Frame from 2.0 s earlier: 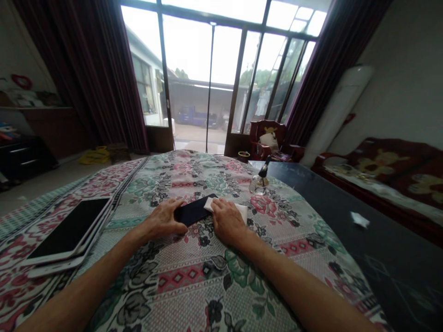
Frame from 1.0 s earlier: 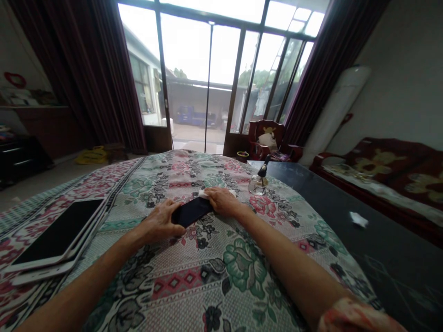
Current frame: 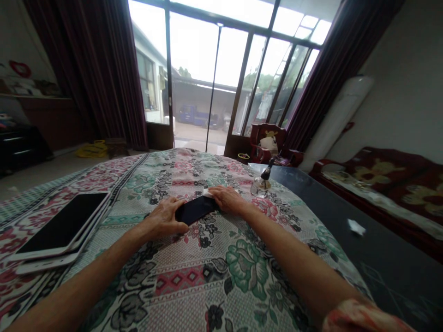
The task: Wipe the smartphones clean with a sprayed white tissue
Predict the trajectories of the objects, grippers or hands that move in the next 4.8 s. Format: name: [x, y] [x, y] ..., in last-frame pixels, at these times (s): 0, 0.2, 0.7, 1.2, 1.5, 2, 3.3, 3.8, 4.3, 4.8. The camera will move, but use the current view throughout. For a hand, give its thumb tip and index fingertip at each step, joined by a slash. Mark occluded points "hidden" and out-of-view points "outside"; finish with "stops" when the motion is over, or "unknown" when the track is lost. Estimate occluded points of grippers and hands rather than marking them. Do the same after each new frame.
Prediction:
dark blue smartphone: [195, 209] [197, 210] [197, 208] [200, 202] [197, 209] [197, 210] [200, 203] [201, 202] [203, 198] [199, 208]
folded white tissue: [210, 193] [215, 197] [216, 205] [201, 213] [215, 197] [211, 201] [201, 206] [193, 215] [197, 209] [206, 200]
left hand: [187, 226]/[189, 206] [187, 225]/[190, 205] [191, 226]/[190, 207] [195, 227]/[191, 202] [184, 219]/[190, 203] [181, 218]/[188, 216] [182, 218]/[188, 216] [183, 217]/[185, 215] [181, 217]/[187, 212] [181, 217]/[188, 212]
right hand: [214, 197]/[207, 196] [218, 202]/[209, 200] [218, 213]/[210, 209] [203, 224]/[194, 218] [216, 204]/[208, 201] [212, 208]/[207, 207] [202, 213]/[198, 213] [195, 225]/[186, 224] [199, 219]/[190, 214] [213, 208]/[203, 205]

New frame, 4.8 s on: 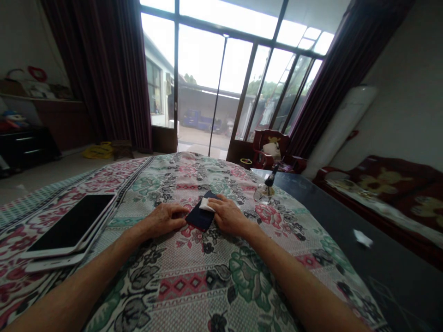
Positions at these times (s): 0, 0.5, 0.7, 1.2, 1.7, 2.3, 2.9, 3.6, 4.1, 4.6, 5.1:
dark blue smartphone: [202, 213] [204, 212] [202, 213] [206, 201] [203, 213] [203, 216] [201, 211] [201, 212] stops
folded white tissue: [210, 205] [213, 195] [209, 197] [197, 213] [211, 200] [205, 203] [213, 198] [210, 197] [200, 201] [201, 201] [206, 195]
left hand: [185, 221]/[192, 216] [186, 221]/[193, 217] [187, 220]/[192, 216] [185, 221]/[190, 217] [196, 223]/[192, 210] [204, 229]/[195, 215] [195, 231]/[193, 216] stops
right hand: [216, 213]/[206, 210] [221, 201]/[211, 202] [215, 204]/[205, 204] [206, 215]/[196, 217] [216, 204]/[210, 204] [212, 208]/[204, 209] [218, 206]/[212, 206] [215, 203]/[208, 204] [206, 209]/[197, 207] [208, 208]/[199, 208] [212, 202]/[203, 200]

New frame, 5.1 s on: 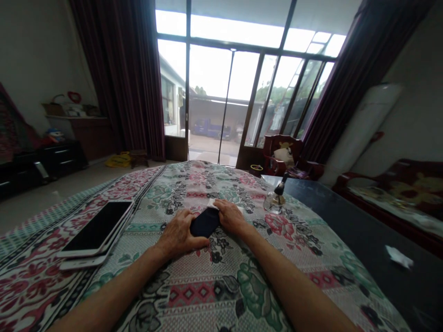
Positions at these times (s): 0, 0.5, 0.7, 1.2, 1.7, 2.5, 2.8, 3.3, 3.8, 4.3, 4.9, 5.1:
folded white tissue: [215, 204] [219, 208] [219, 208] [223, 209] [223, 209] [199, 231] [210, 217] [205, 221] [209, 241] [196, 230] [203, 241] [197, 233]
left hand: [206, 241]/[199, 222] [205, 240]/[200, 220] [206, 239]/[200, 220] [207, 240]/[201, 218] [193, 235]/[198, 227] [186, 231]/[198, 226] [188, 231]/[198, 226] [188, 231]/[198, 226] [189, 232]/[198, 229] [188, 231]/[198, 229] [188, 229]/[195, 228] [185, 226]/[193, 228]
right hand: [221, 211]/[211, 208] [224, 214]/[216, 209] [226, 216]/[217, 209] [228, 220]/[220, 209] [229, 219]/[219, 210] [201, 238]/[200, 237] [216, 223]/[210, 220] [212, 228]/[203, 227] [221, 253]/[204, 247] [202, 237]/[191, 236] [212, 250]/[197, 245] [202, 241]/[191, 238]

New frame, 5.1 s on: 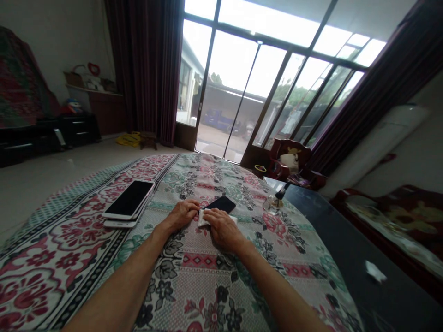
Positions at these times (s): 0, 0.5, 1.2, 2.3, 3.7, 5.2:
folded white tissue: [206, 218] [213, 224] [216, 206] [211, 214] [209, 215] [208, 228]
right hand: [210, 225]/[201, 221] [220, 233]/[208, 227] [221, 213]/[212, 209] [216, 220]/[205, 217] [214, 222]/[204, 219] [214, 223]/[207, 226]

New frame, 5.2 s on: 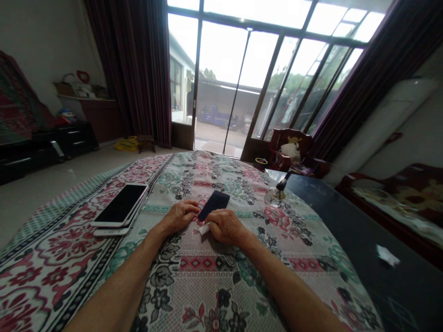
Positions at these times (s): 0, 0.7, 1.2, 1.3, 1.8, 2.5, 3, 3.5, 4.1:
folded white tissue: [206, 228] [209, 215] [214, 203] [216, 200] [215, 197] [211, 214] [210, 216] [209, 219] [216, 222]
left hand: [195, 213]/[201, 214] [194, 213]/[202, 214] [195, 214]/[202, 214] [196, 215]/[202, 214] [199, 217]/[202, 214] [200, 223]/[204, 216] stops
right hand: [212, 223]/[205, 225] [215, 217]/[208, 219] [221, 209]/[213, 209] [222, 204]/[214, 204] [221, 203]/[212, 201] [216, 221]/[205, 219] [216, 225]/[204, 221] [216, 227]/[203, 222] [224, 226]/[213, 227]

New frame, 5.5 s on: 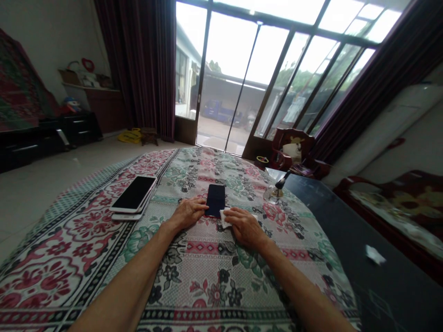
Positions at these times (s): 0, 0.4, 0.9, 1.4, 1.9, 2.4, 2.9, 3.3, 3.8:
folded white tissue: [226, 218] [218, 211] [213, 216] [218, 209] [221, 207] [218, 203] [213, 185] [214, 204] [212, 187]
left hand: [204, 211]/[210, 210] [204, 211]/[210, 209] [203, 211]/[210, 209] [205, 213]/[210, 208] [208, 213]/[211, 202] stops
right hand: [233, 224]/[222, 223] [225, 218]/[215, 214] [219, 221]/[211, 221] [226, 214]/[215, 211] [227, 213]/[216, 210] [224, 209]/[213, 206] [220, 191]/[210, 189] [223, 209]/[209, 207] [219, 191]/[209, 190]

